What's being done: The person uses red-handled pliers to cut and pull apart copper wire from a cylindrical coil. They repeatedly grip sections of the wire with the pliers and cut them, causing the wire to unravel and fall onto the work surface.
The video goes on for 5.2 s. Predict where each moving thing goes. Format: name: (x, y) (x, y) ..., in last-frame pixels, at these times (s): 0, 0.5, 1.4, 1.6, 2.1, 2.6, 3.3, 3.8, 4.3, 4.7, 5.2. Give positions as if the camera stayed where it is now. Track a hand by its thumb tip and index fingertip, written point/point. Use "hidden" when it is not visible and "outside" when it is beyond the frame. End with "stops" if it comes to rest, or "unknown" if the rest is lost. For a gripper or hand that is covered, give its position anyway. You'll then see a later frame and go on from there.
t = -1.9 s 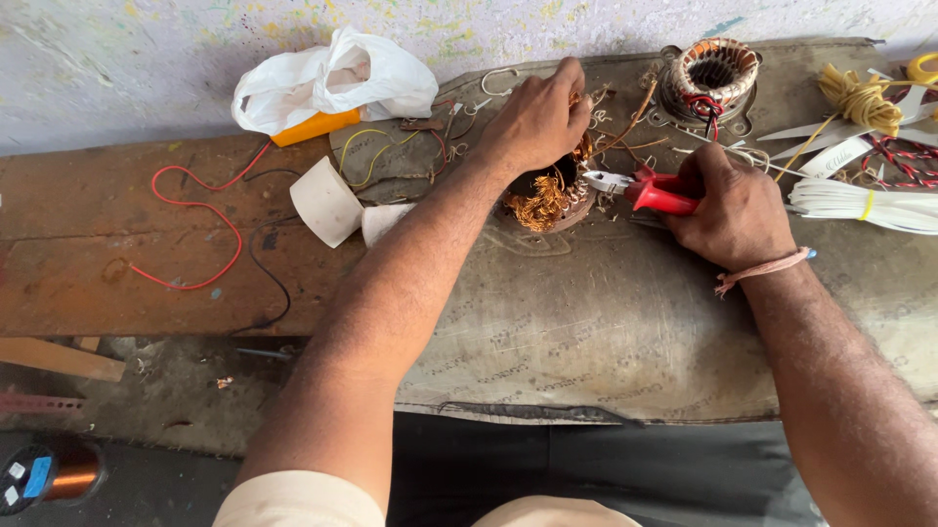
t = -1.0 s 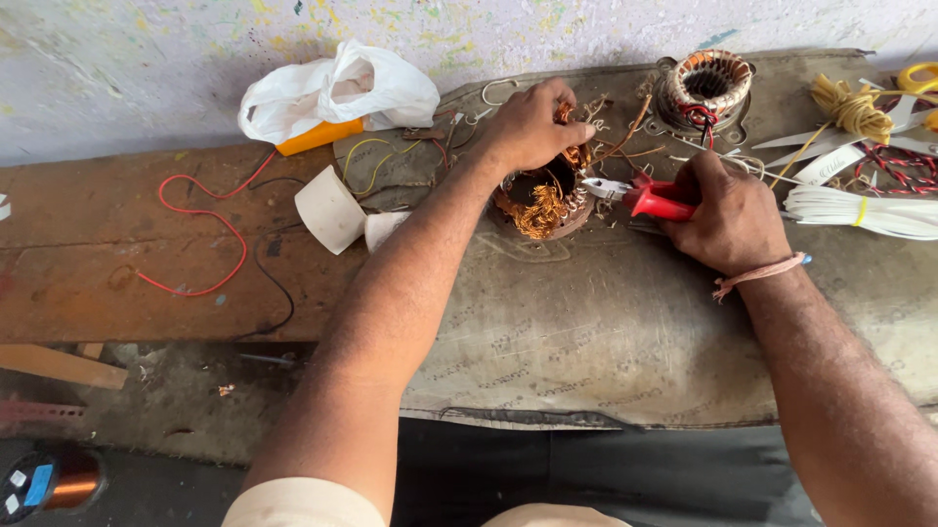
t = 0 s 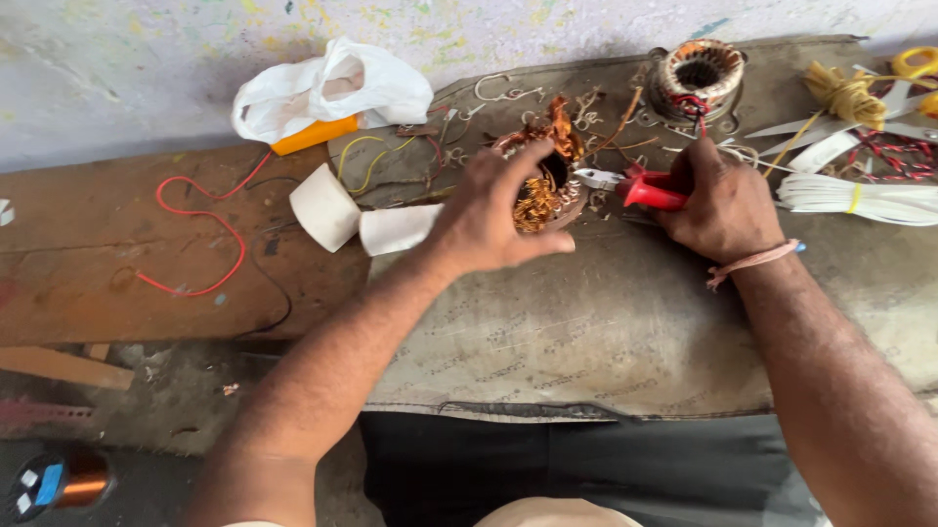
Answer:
left hand: (562, 246)/(544, 147) (567, 210)/(549, 177) (549, 240)/(539, 151) (550, 223)/(537, 147) (575, 229)/(570, 166) (557, 164)/(562, 155) (566, 164)/(554, 175) (561, 169)/(544, 181) (571, 173)/(543, 184) (563, 183)/(540, 185) (571, 245)/(576, 178)
right hand: (656, 200)/(680, 165) (650, 199)/(680, 170) (653, 200)/(680, 184) (653, 200)/(680, 183) (660, 202)/(680, 186) (656, 203)/(676, 188) (655, 207)/(670, 185) (659, 209)/(670, 185) (660, 210)/(668, 180) (660, 208)/(672, 185) (658, 208)/(676, 190)

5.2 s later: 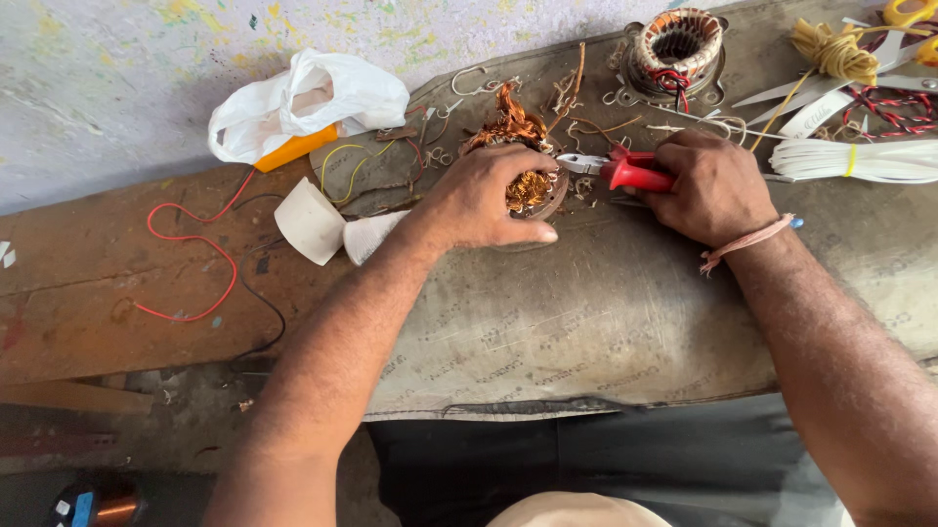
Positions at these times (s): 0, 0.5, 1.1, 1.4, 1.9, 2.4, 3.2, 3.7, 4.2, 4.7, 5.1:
red-handled pliers: (617, 170) (616, 172) (610, 173) (611, 172) (613, 189) (605, 192) (604, 187) (624, 179) (620, 183) (655, 144) (638, 156)
left hand: (551, 238)/(551, 167) (545, 213)/(540, 174) (555, 198)/(529, 172) (555, 194)/(524, 172) (561, 191)/(529, 168) (557, 191)/(528, 169) (560, 192)/(530, 166) (563, 197)/(533, 161) (564, 199)/(541, 160) (558, 210)/(563, 168) (551, 216)/(561, 179)
right hand: (642, 190)/(659, 169) (648, 189)/(642, 165) (655, 201)/(650, 164) (658, 199)/(646, 168) (647, 225)/(631, 183) (639, 229)/(628, 190) (611, 208)/(622, 157) (672, 204)/(661, 156) (658, 206)/(655, 159) (648, 165)/(676, 136) (648, 184)/(664, 145)

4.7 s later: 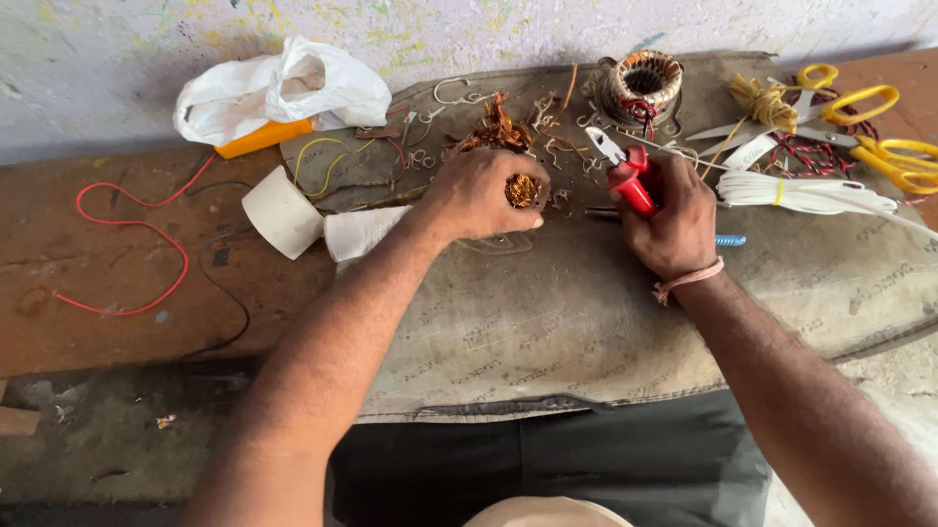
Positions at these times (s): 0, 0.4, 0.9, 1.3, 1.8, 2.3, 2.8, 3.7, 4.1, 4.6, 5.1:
red-handled pliers: (627, 171) (610, 181) (609, 182) (605, 180) (605, 182) (599, 203) (597, 198) (595, 197) (591, 191) (592, 189) (590, 178)
left hand: (538, 224)/(542, 186) (531, 229)/(540, 196) (536, 222)/(535, 191) (544, 217)/(526, 185) (540, 209)/(534, 174) (550, 209)/(530, 175) (550, 205)/(527, 176) (550, 206)/(525, 178) (550, 203)/(528, 175) (540, 200)/(525, 188) (561, 230)/(545, 225)
right hand: (619, 190)/(646, 166) (617, 207)/(634, 174) (618, 213)/(632, 170) (613, 206)/(654, 166) (625, 211)/(630, 190) (636, 221)/(640, 193) (634, 221)/(640, 187) (627, 224)/(630, 190) (620, 213)/(625, 177) (627, 195)/(603, 182) (643, 182)/(602, 170)

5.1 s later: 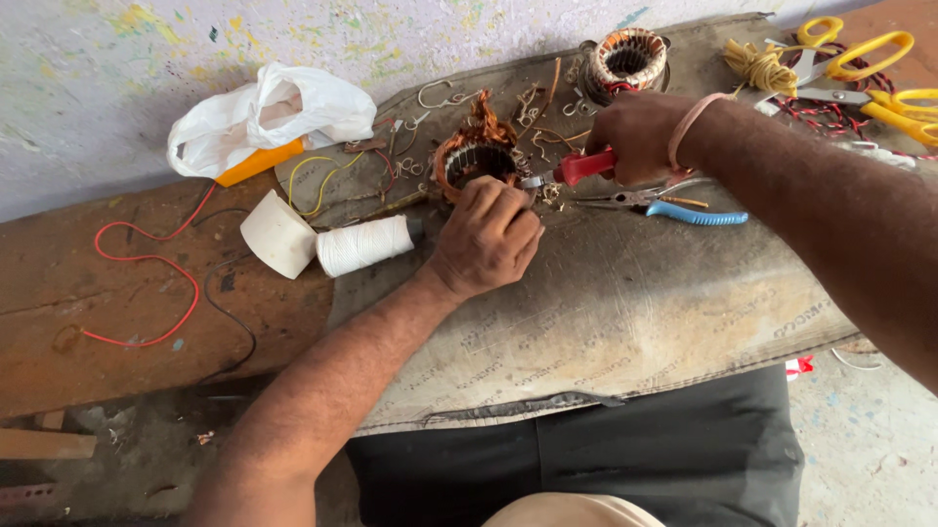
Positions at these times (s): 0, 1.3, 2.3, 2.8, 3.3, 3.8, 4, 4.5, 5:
red-handled pliers: (572, 170) (579, 198) (578, 191) (577, 190) (580, 191) (579, 190) (656, 115) (599, 187) (605, 186)
cylindrical coil with frayed copper wire: (481, 167) (485, 173) (480, 175) (480, 174) (478, 174) (478, 173) (483, 176) (491, 185) (493, 185)
left hand: (539, 228)/(523, 224) (536, 214)/(501, 195) (534, 212)/(500, 197) (535, 213)/(502, 195) (532, 212)/(500, 196) (534, 211)/(499, 195) (535, 216)/(504, 188) (508, 198)/(521, 187) (528, 194)/(514, 182)
right hand: (625, 170)/(584, 160) (616, 222)/(609, 196) (620, 212)/(611, 188) (620, 207)/(604, 182) (616, 200)/(615, 170) (611, 209)/(607, 167) (642, 147)/(669, 132) (617, 218)/(620, 173) (617, 214)/(625, 170)

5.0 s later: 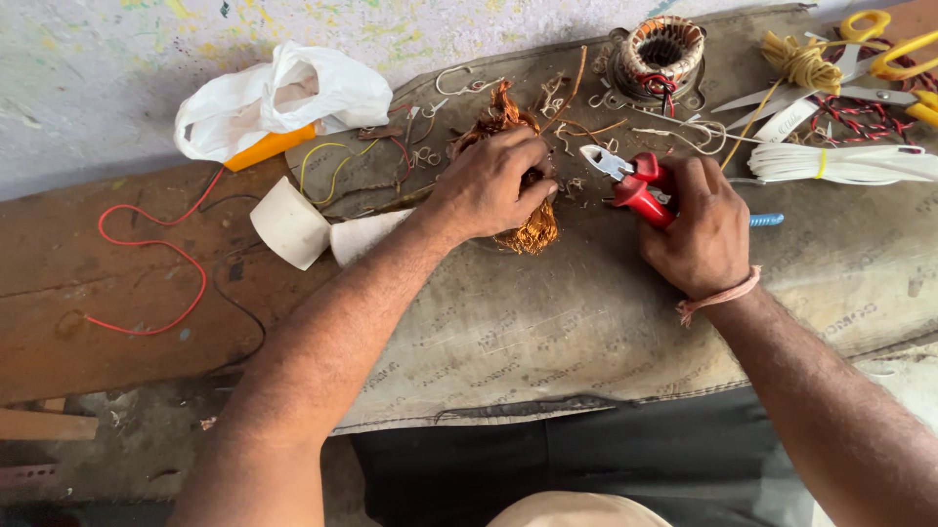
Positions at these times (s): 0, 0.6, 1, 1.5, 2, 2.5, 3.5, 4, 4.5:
red-handled pliers: (636, 180) (618, 187) (610, 185) (600, 187) (596, 161) (596, 161) (596, 188) (647, 151) (632, 163)
left hand: (551, 186)/(537, 173) (532, 161)/(508, 169) (526, 160)/(523, 153) (528, 160)/(524, 161) (527, 160)/(523, 157) (522, 157)/(521, 154) (518, 155)/(525, 156) (525, 201)/(542, 188) (540, 185)/(530, 180)
right hand: (647, 210)/(659, 163) (643, 211)/(664, 173) (639, 226)/(640, 198) (637, 217)/(640, 185) (634, 168)/(654, 144) (618, 172)/(644, 121) (603, 203)/(616, 169) (639, 169)/(677, 154) (625, 178)/(664, 162)

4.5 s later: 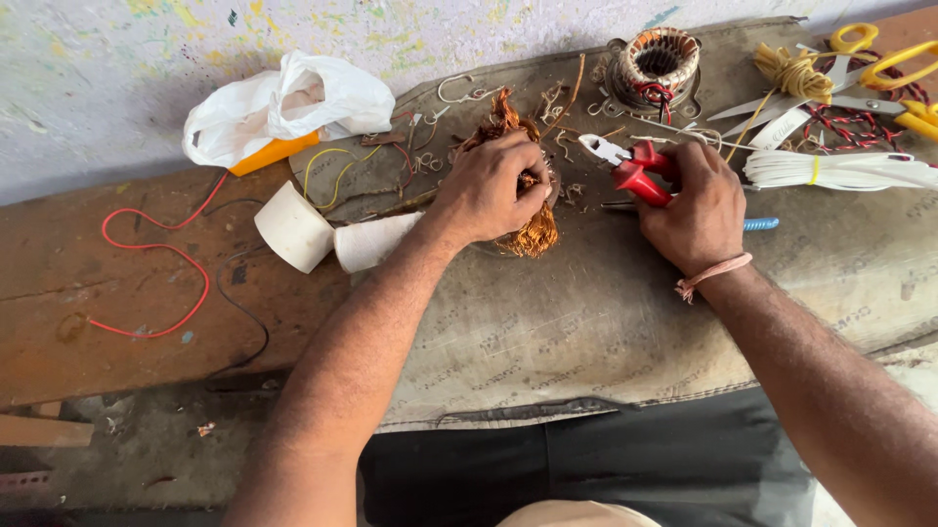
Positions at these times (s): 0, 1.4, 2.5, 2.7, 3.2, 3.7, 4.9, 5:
red-handled pliers: (635, 165) (619, 174) (610, 177) (606, 176) (611, 178) (597, 181) (575, 158) (582, 155)
left hand: (545, 187)/(535, 182) (537, 168)/(529, 148) (529, 158)/(533, 154) (529, 159)/(534, 153) (527, 160)/(531, 157) (527, 160)/(529, 159) (523, 156)/(526, 151) (522, 156)/(525, 152)
right hand: (628, 180)/(666, 165) (628, 196)/(651, 164) (633, 208)/(632, 176) (636, 213)/(635, 176) (656, 201)/(665, 172) (633, 193)/(666, 177) (589, 171)/(612, 100) (599, 162)/(622, 107)

